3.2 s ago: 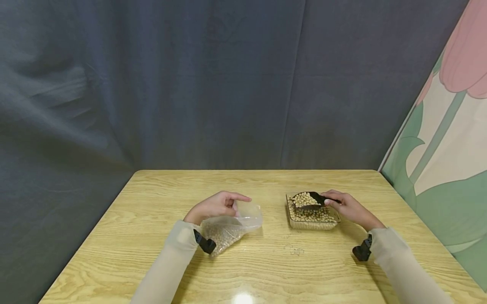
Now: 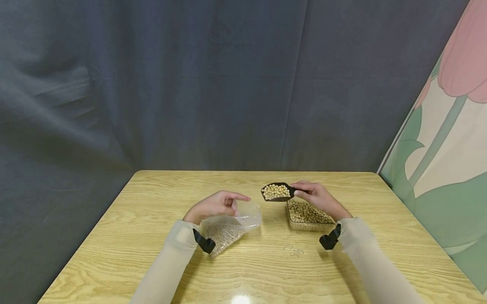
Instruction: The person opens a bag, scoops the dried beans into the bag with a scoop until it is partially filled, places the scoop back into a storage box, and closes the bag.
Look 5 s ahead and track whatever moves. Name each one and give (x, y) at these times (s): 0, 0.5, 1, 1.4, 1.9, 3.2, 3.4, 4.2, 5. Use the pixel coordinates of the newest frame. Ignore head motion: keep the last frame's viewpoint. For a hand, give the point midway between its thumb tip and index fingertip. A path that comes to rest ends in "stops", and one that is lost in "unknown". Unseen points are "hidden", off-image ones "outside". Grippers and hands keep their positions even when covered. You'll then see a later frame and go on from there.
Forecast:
black plastic scoop: (279, 193) (272, 196) (266, 201) (263, 204) (263, 204) (263, 205) (263, 205) (263, 204) (264, 201)
right hand: (297, 189) (290, 191) (284, 195) (280, 198) (280, 198) (279, 197) (279, 197) stops

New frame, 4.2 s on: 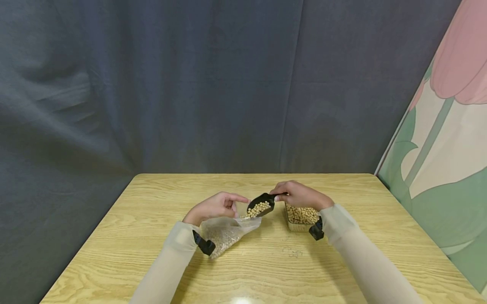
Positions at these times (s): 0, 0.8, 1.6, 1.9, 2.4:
black plastic scoop: (262, 205) (262, 202) (271, 196) (281, 194) (299, 194)
right hand: (277, 197) (277, 194) (288, 190) (298, 188) (317, 188)

